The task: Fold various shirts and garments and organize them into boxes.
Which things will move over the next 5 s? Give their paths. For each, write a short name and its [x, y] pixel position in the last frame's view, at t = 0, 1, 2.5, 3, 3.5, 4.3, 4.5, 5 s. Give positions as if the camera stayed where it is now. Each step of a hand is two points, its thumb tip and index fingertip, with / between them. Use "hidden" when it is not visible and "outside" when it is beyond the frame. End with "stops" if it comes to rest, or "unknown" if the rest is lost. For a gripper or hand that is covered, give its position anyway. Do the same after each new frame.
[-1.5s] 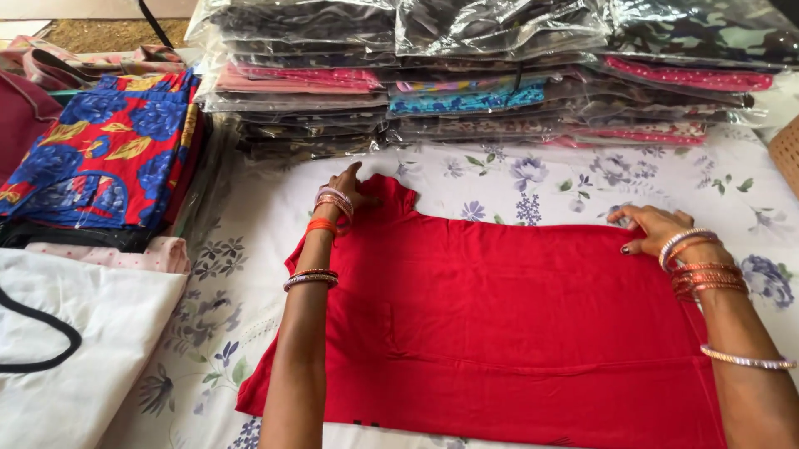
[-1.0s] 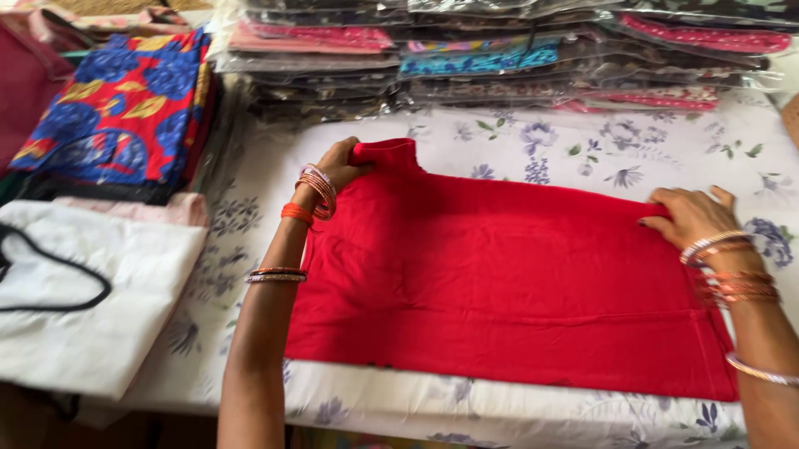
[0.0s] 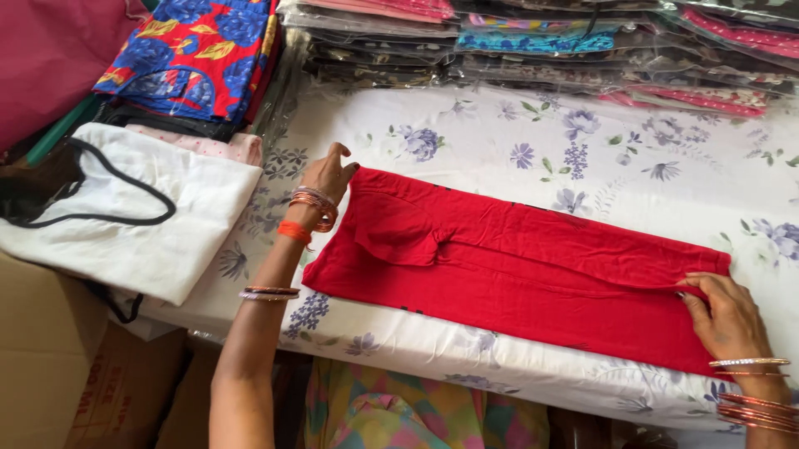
left hand: [353, 168]/[347, 156] [370, 166]/[361, 158] [422, 202]/[431, 173] [397, 172]/[401, 148] [442, 241]/[433, 198] [395, 216]/[384, 169] [459, 247]/[456, 200] [404, 254]/[400, 203]
right hand: [685, 298]/[685, 280] [766, 289]/[762, 272] [571, 248]/[588, 208] [706, 244]/[737, 224] [545, 259]/[557, 217] [663, 251]/[696, 225] [574, 274]/[596, 235] [710, 278]/[739, 252]

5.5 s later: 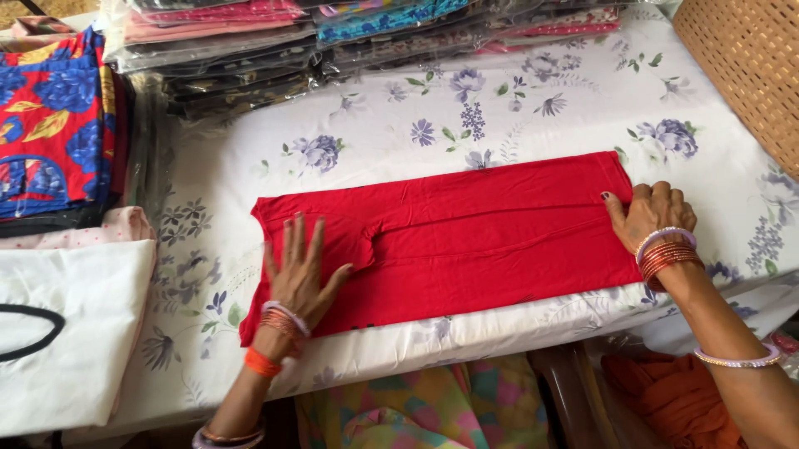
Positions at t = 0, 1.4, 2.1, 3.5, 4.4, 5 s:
red printed t-shirt: [449, 243] [450, 246] [416, 251] [331, 259] [393, 241] [415, 241]
left hand: [349, 269]/[318, 220] [409, 220]/[406, 194] [348, 231]/[358, 204] [357, 357]/[355, 337] [510, 271]/[508, 254] [356, 324]/[361, 310]
right hand: [610, 197]/[642, 200] [611, 194]/[632, 191] [476, 153]/[469, 145] [395, 159]/[396, 145] [462, 138]/[461, 119] [529, 285]/[530, 270]

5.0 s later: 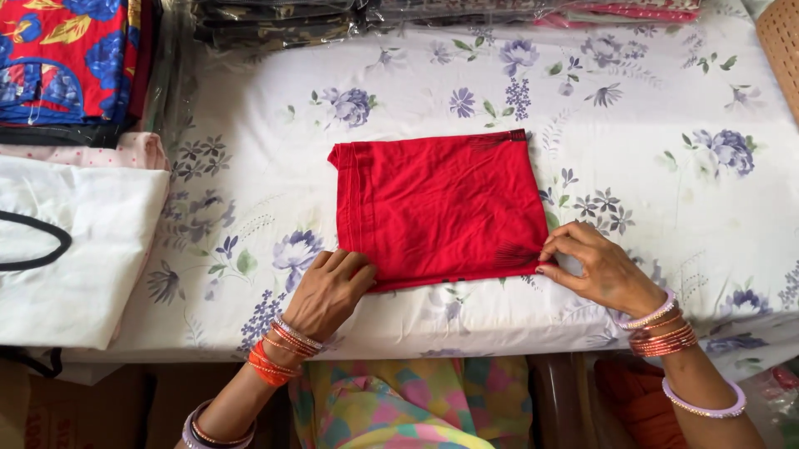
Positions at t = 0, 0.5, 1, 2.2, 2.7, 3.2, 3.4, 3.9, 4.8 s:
red printed t-shirt: [439, 210] [434, 209] [434, 201] [438, 205] [438, 204] [436, 199] [434, 206] [436, 188] [458, 181]
left hand: [364, 283]/[370, 271] [342, 284]/[354, 268] [435, 231]/[427, 199] [410, 160]/[391, 127] [412, 162]/[383, 122] [384, 268]/[373, 211] [368, 292]/[374, 246] [350, 230]/[358, 214] [344, 113]/[355, 100]
right hand: [544, 273]/[547, 259] [555, 267]/[557, 259] [472, 230]/[472, 188] [461, 161]/[469, 124] [468, 168]/[485, 124] [523, 213]/[537, 171] [532, 231]/[544, 187] [468, 275]/[475, 215] [548, 120]/[550, 108]

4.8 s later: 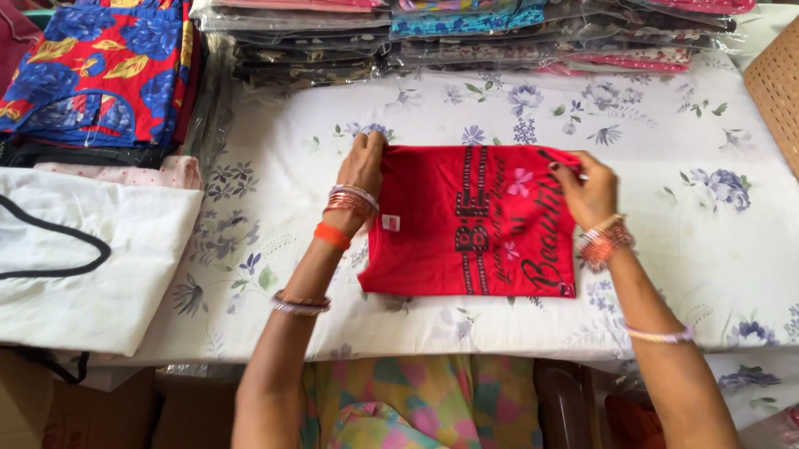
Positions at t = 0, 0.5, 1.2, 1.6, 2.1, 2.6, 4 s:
red printed t-shirt: [472, 221] [462, 236] stops
left hand: [367, 157]/[378, 145] [476, 195]/[459, 164] [420, 192]/[395, 161] [456, 287]/[455, 242] [409, 304]/[399, 262] [435, 189]/[425, 157] [415, 323]/[404, 277]
right hand: [556, 167]/[558, 156] [475, 205]/[472, 173] [520, 185]/[547, 154] [493, 268]/[501, 225] [531, 266]/[541, 220] [486, 189]/[495, 157] [555, 262]/[574, 230]

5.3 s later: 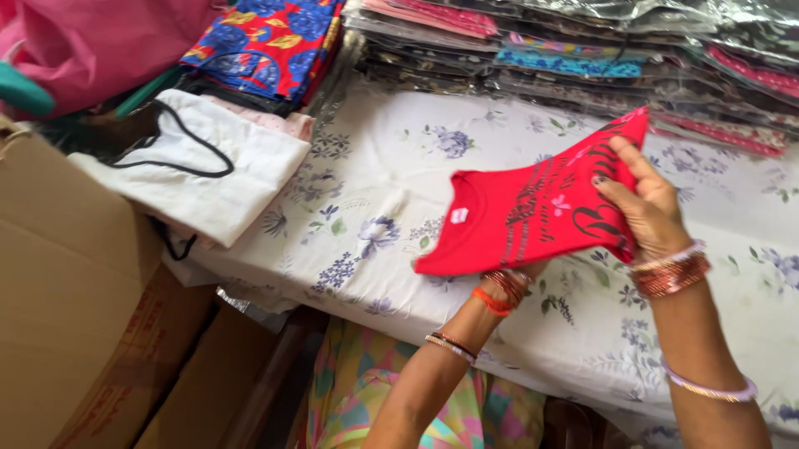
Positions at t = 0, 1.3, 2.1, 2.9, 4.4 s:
red printed t-shirt: [537, 210] [313, 182] [223, 168] [225, 164] [204, 144]
left hand: [520, 218]/[558, 215] [231, 172]/[238, 162] [141, 105]/[134, 101] [211, 125]/[191, 110] outside
right hand: [600, 184]/[613, 141] [357, 156]/[347, 114] [268, 203]/[261, 166] [223, 232]/[217, 226] [353, 238]/[342, 199]

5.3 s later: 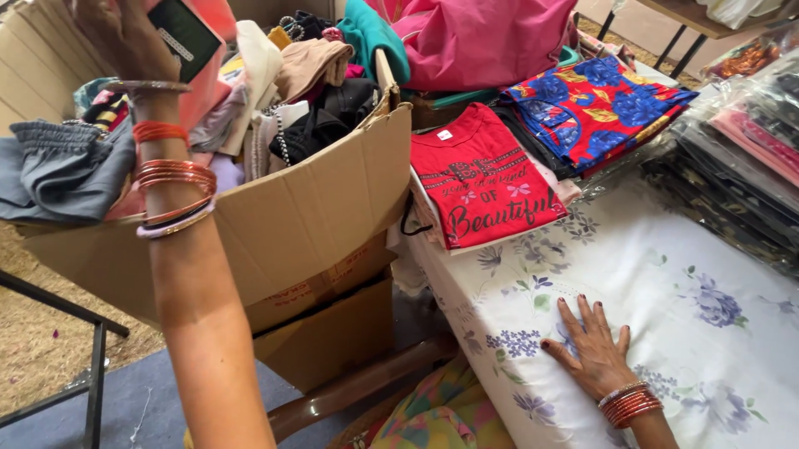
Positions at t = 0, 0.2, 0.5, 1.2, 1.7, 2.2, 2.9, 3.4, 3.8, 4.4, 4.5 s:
pink garment with black logo patch: [194, 56] [254, 125] [253, 135] [302, 54] [745, 232] outside outside outside [775, 384] [771, 380] [785, 394]
left hand: outside outside/[212, 10] [258, 95]/[254, 70] [398, 107]/[409, 80] [762, 113]/[784, 89] outside [756, 371]/[767, 335] [795, 394]/outside outside/[722, 427] [693, 439]/[701, 428] [688, 432]/[697, 425]
right hand: [545, 346]/[562, 302] [546, 346]/[564, 302] [546, 345]/[564, 301] [546, 337]/[566, 298] [623, 349]/[675, 316] outside outside outside outside outside outside

